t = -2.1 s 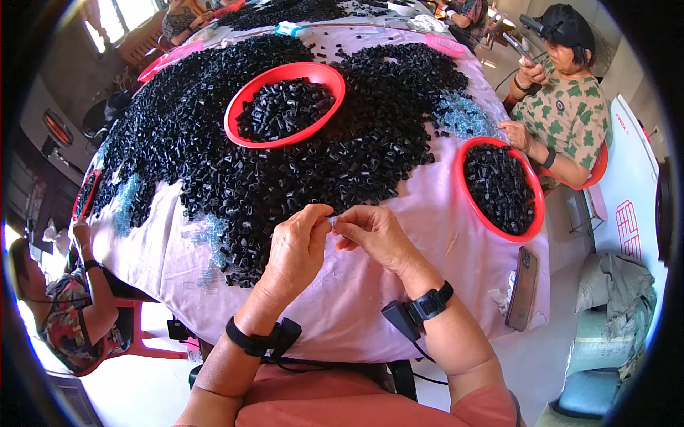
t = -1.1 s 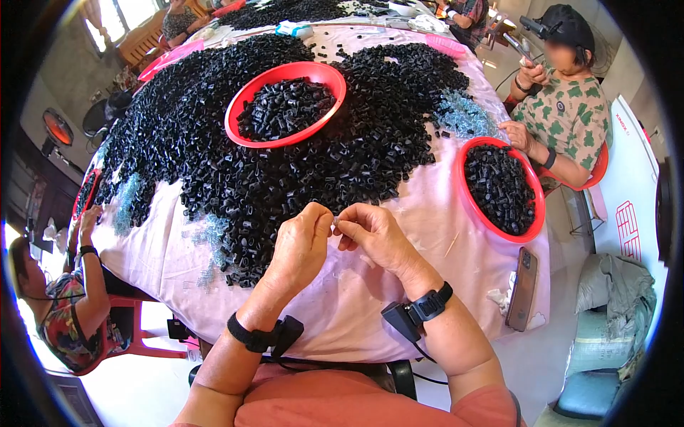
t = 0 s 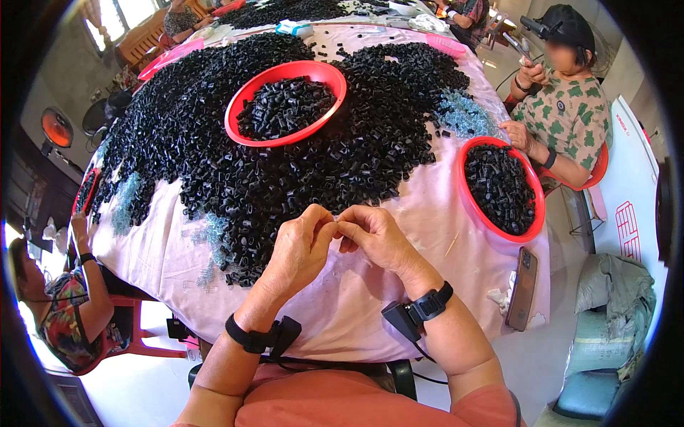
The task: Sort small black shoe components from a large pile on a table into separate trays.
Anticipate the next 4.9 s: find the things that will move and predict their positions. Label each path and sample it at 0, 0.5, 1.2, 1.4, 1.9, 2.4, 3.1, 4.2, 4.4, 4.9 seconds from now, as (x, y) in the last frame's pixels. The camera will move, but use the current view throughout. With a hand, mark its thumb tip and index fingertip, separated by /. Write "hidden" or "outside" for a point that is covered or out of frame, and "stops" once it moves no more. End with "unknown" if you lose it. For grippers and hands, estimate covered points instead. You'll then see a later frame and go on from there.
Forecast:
small black plastic component: hidden hidden (338, 226) (338, 226) (338, 222) (340, 222) (350, 207) (367, 198) (365, 198) (359, 202)
left hand: (332, 222)/(330, 226) (319, 217)/(318, 223) (323, 218)/(325, 213) (329, 218)/(332, 213) (325, 222)/(339, 212) (334, 222)/(337, 218) (306, 207)/(309, 201) (299, 217)/(306, 209) (303, 223)/(310, 217) (302, 230)/(305, 221)
right hand: (338, 223)/(335, 230) (337, 236)/(337, 233) (338, 231)/(333, 216) (337, 233)/(334, 215) (339, 225)/(336, 209) (335, 234)/(333, 214) (352, 208)/(351, 197) (364, 201)/(363, 192) (363, 201)/(363, 191) (355, 206)/(357, 196)

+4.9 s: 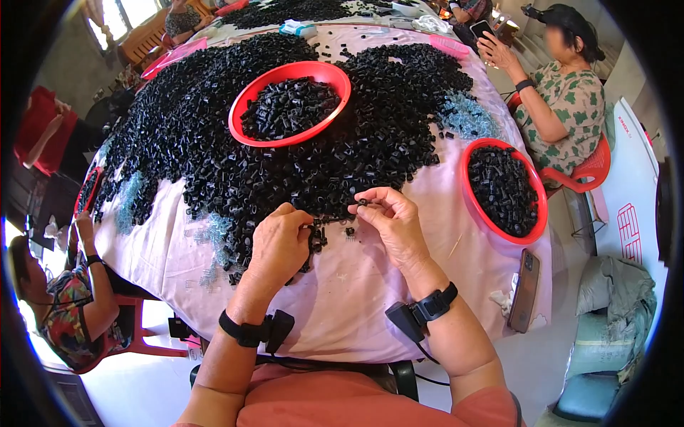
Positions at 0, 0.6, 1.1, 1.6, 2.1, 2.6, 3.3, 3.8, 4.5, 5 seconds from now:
small black plastic component: (362, 203) (348, 213) (345, 219) stops
left hand: (305, 230)/(309, 222) (320, 225)/(321, 218) (338, 215)/(338, 213) (332, 216)/(335, 214) (332, 216)/(340, 215) (332, 217)/(340, 215) (324, 211)/(336, 215) stops
right hand: (358, 207)/(360, 197) (349, 218)/(347, 206) (344, 225)/(346, 213) (343, 227)/(344, 212) (344, 229)/(345, 213) (345, 229)/(345, 213) (344, 229)/(344, 214) (345, 228)/(345, 214) (344, 224)/(343, 214) (347, 221)/(342, 212)

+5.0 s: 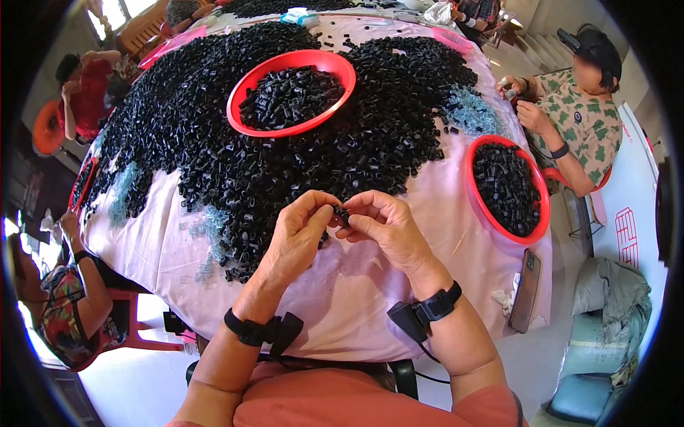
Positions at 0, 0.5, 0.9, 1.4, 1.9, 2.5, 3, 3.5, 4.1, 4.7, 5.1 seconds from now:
small black plastic component: (343, 216) (345, 217) (346, 218) (344, 215) (354, 205) (345, 209) (342, 218) (346, 220) stops
small black plastic insert: hidden hidden hidden (340, 238) (340, 238) (330, 218) (336, 216) hidden hidden hidden hidden
left hand: (327, 207)/(339, 207) (332, 210)/(342, 205) (337, 215)/(343, 206) (332, 213)/(338, 207) (334, 238)/(338, 231) (321, 223)/(329, 212) (328, 215)/(340, 209) (338, 225)/(353, 210) (355, 229)/(351, 201) (355, 231)/(351, 206) (355, 232)/(349, 208)
right hand: (350, 217)/(345, 208) (351, 217)/(345, 205) (350, 217)/(347, 205) (348, 216)/(346, 202) (359, 205)/(353, 193) (352, 211)/(347, 200) (344, 221)/(340, 208) (346, 218)/(341, 195) (354, 211)/(354, 182) (353, 213)/(351, 195) (351, 214)/(349, 198)

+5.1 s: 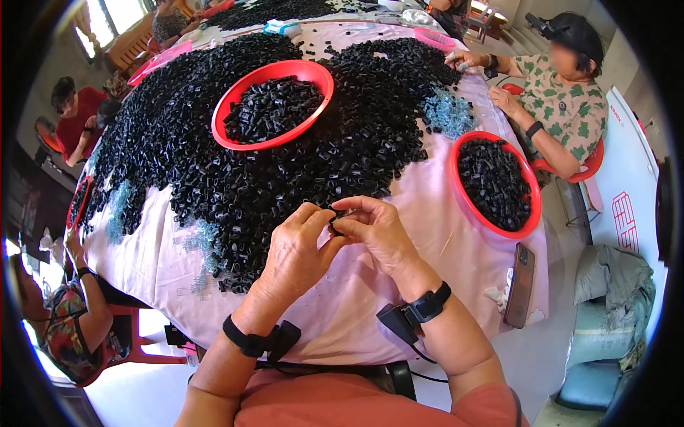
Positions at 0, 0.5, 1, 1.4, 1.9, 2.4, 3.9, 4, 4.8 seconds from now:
left hand: (340, 238)/(333, 215) (335, 240)/(330, 221) (338, 237)/(333, 215) (336, 237)/(329, 213) (322, 226)/(324, 218) (317, 225)/(322, 219) (333, 238)/(325, 216) stops

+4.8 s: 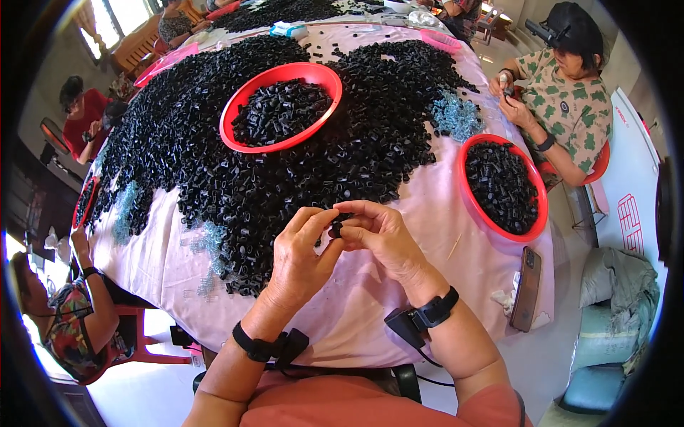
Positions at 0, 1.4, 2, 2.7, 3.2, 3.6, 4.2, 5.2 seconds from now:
small black plastic component: (337, 225) (360, 232) (337, 221) (335, 226) (335, 230) (335, 230) (335, 228) (338, 224)
left hand: (339, 238)/(335, 212) (365, 245)/(360, 223) (330, 224)/(332, 211) (322, 222)/(328, 214) (326, 229)/(334, 217) (325, 228)/(332, 217) (328, 223)/(333, 214) (340, 235)/(342, 200)
right hand: (343, 227)/(336, 208) (357, 208)/(346, 219) (343, 220)/(335, 222) (345, 222)/(332, 228) (345, 223)/(333, 230) (341, 224)/(331, 230) (341, 221)/(332, 225) (342, 219)/(332, 220)

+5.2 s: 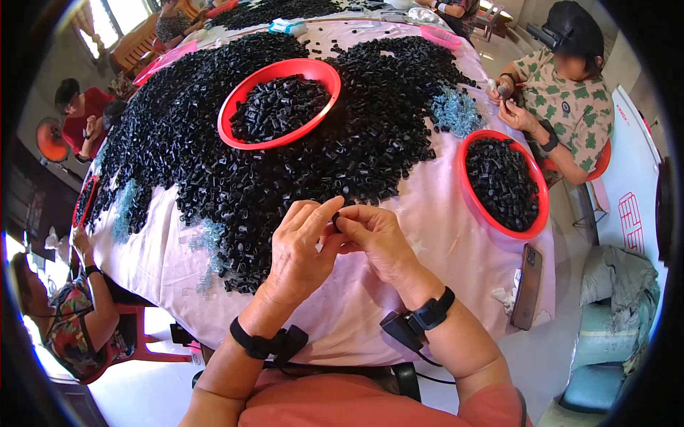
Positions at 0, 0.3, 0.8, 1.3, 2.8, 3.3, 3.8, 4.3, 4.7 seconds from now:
left hand: (339, 233)/(340, 196) (340, 233)/(340, 202) (337, 231)/(332, 206) (337, 232)/(336, 212) (333, 213)/(340, 196) (340, 215)/(344, 202) (338, 245)/(336, 239) (341, 241)/(337, 236) (328, 224)/(327, 219)
right hand: (341, 216)/(330, 217) (344, 213)/(335, 216) (344, 215)/(333, 219) (341, 216)/(332, 224) (383, 190)/(375, 186) (351, 205)/(348, 201) (363, 200)/(358, 193) (359, 203)/(355, 194) (352, 210)/(348, 201)

